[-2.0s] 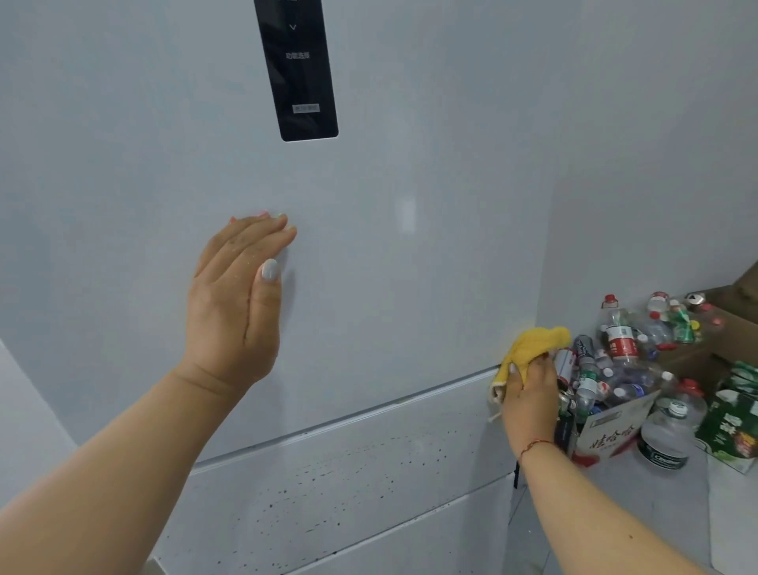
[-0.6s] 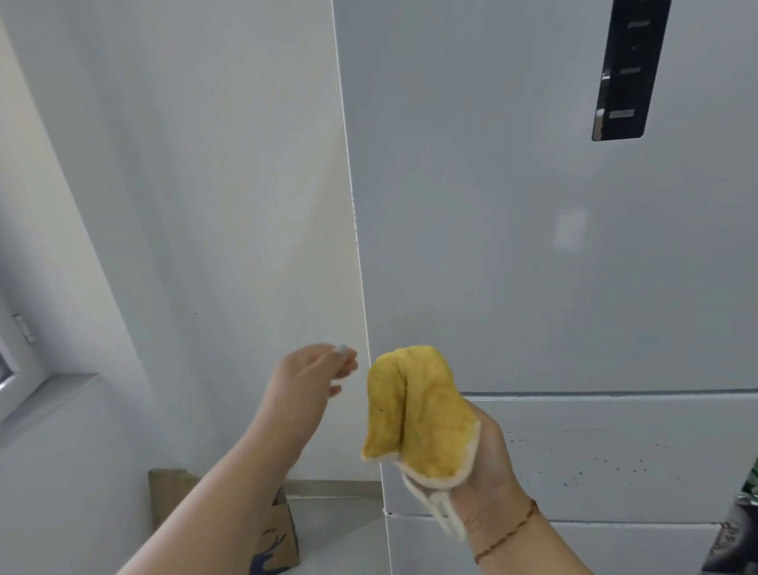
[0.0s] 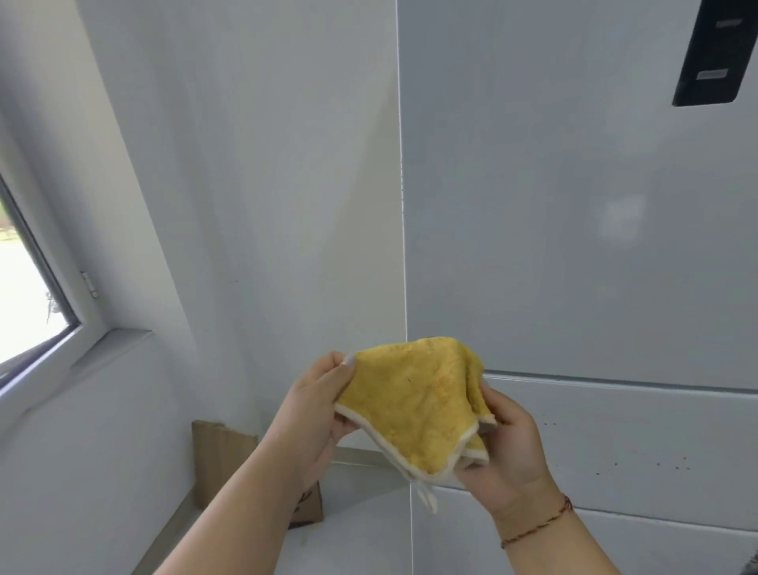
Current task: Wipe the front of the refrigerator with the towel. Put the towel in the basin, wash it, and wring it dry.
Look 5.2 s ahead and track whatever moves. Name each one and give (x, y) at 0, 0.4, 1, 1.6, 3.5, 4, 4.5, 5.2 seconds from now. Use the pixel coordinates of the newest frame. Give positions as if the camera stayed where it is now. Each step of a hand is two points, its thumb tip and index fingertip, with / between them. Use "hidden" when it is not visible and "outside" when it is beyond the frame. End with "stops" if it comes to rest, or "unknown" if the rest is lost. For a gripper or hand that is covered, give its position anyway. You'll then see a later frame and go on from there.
yellow towel with white trim: (415, 403) (372, 431) outside hidden outside hidden outside outside
left hand: (354, 362)/(359, 380) (303, 376)/(340, 388) outside unknown
right hand: (465, 381)/(426, 375) (400, 398)/(383, 429) (161, 554)/outside outside outside unknown

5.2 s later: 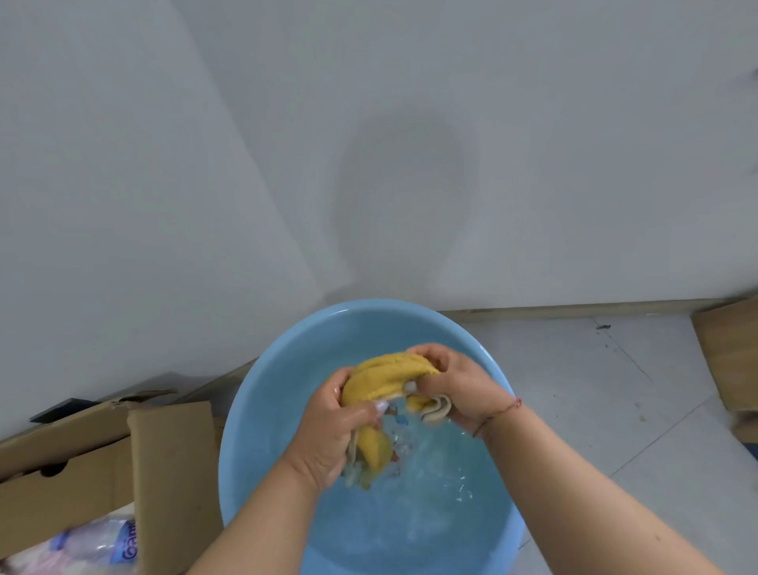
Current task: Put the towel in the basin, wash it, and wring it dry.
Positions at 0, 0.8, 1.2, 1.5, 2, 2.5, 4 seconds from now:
yellow towel with white trim: (381, 385) (365, 430) (369, 417) (371, 415) (333, 426) (363, 408) (456, 381)
left hand: (386, 409)/(377, 382) (332, 384)/(363, 363) (373, 368)/(366, 368) (346, 369)/(347, 392) (302, 327)/(363, 319) (370, 363)/(353, 375) (456, 425)/(440, 398)

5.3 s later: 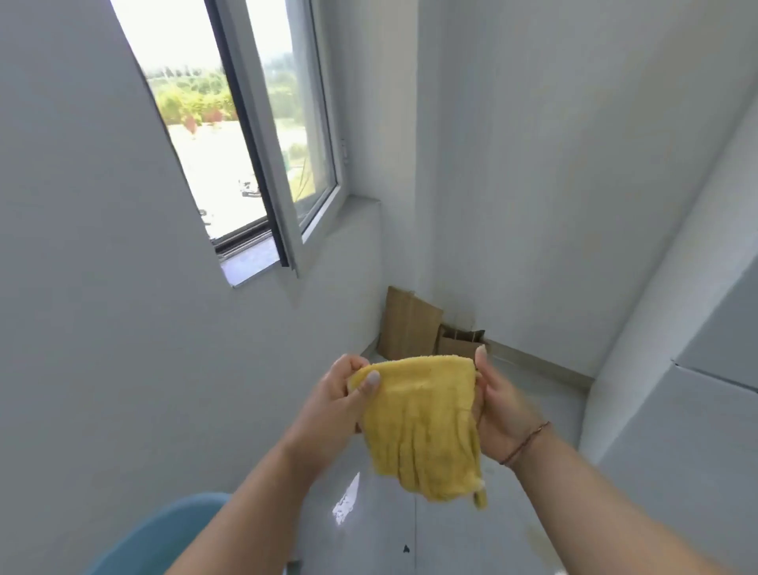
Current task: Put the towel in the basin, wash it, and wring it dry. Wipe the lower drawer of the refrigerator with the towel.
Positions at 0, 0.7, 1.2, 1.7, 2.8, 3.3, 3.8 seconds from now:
yellow towel with white trim: (422, 422) outside outside outside outside outside outside
short white refrigerator door: (699, 462) (699, 462) outside outside outside outside outside
left hand: (383, 373)/(374, 386) outside outside outside unknown
right hand: (453, 356)/(417, 385) outside outside outside outside outside outside

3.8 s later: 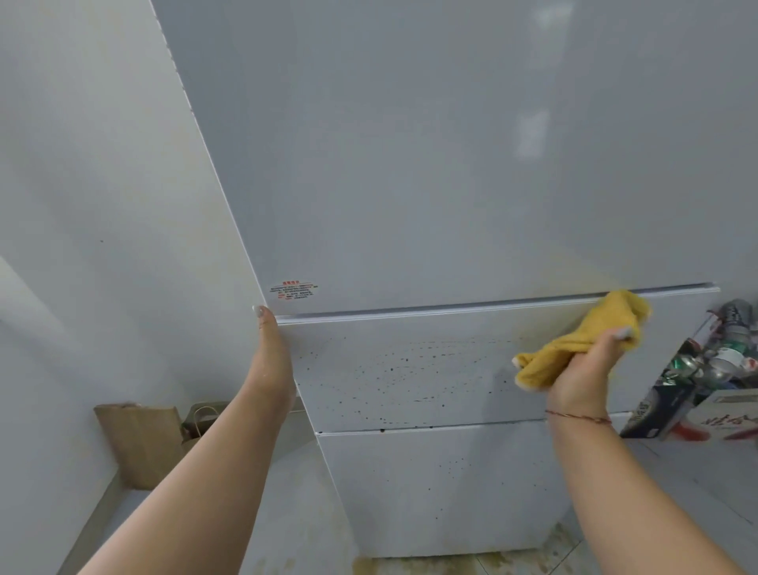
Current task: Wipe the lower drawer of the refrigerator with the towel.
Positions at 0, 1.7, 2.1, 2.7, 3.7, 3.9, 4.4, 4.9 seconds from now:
yellow towel with white trim: (589, 336) (353, 330) (342, 398) (522, 337) (538, 328) (662, 314) (538, 373) (492, 379)
short white refrigerator door: (480, 365) (464, 365) stops
left hand: (267, 300)/(306, 295) (242, 364)/(271, 376) (257, 362)/(276, 363) (402, 335)/(402, 326) (472, 321)/(472, 305) (474, 323)/(475, 311) (433, 330)/(434, 329) (404, 331)/(410, 333)
right hand: (635, 323)/(598, 310) (335, 348)/(321, 314) (358, 386)/(349, 353) (491, 354)/(491, 323) (516, 347)/(549, 309) (637, 302)/(687, 290) (556, 360)/(576, 377) (498, 366)/(529, 377)

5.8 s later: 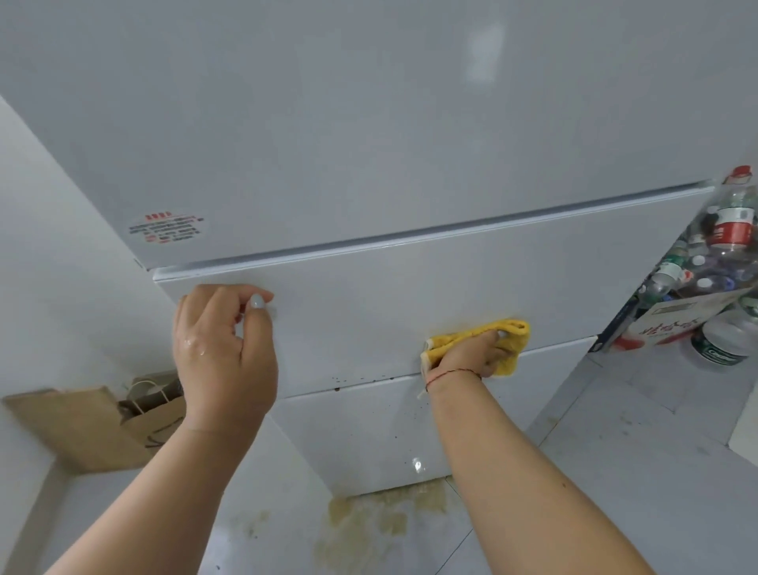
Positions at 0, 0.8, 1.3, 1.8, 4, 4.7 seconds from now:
yellow towel with white trim: (478, 341) (266, 384) (466, 355) (556, 310) (601, 350) (437, 421)
left hand: (244, 303)/(266, 297) (157, 347)/(191, 341) (310, 316)/(329, 314) (379, 323)/(374, 272) (459, 353)/(461, 357) (389, 409)/(400, 419)
right hand: (507, 326)/(496, 350) (291, 374)/(262, 373) (502, 339)/(472, 330) (612, 273)/(573, 283) (588, 379)/(590, 376) (454, 367)/(422, 387)

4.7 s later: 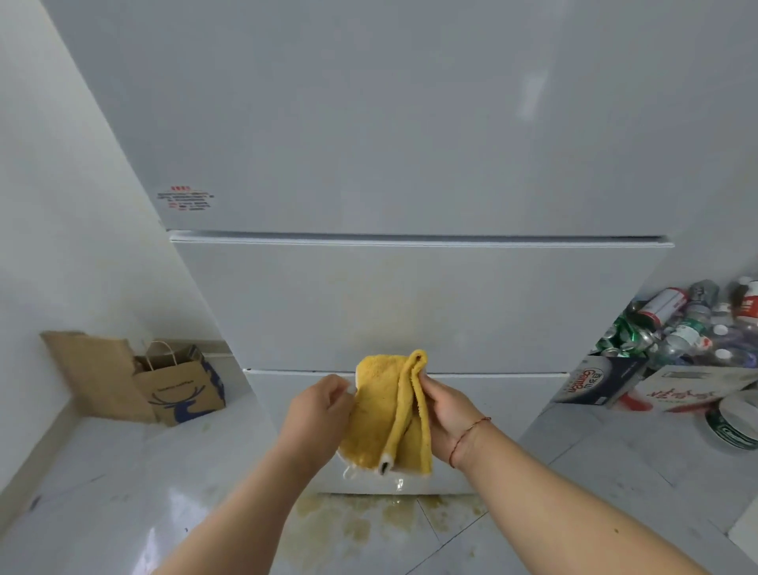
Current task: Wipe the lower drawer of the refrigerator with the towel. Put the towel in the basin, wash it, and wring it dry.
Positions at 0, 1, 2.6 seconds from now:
yellow towel with white trim: (388, 413) (103, 550) hidden
left hand: (346, 390)/(354, 402) outside unknown
right hand: (416, 368)/(384, 381) (161, 474)/(98, 517) outside

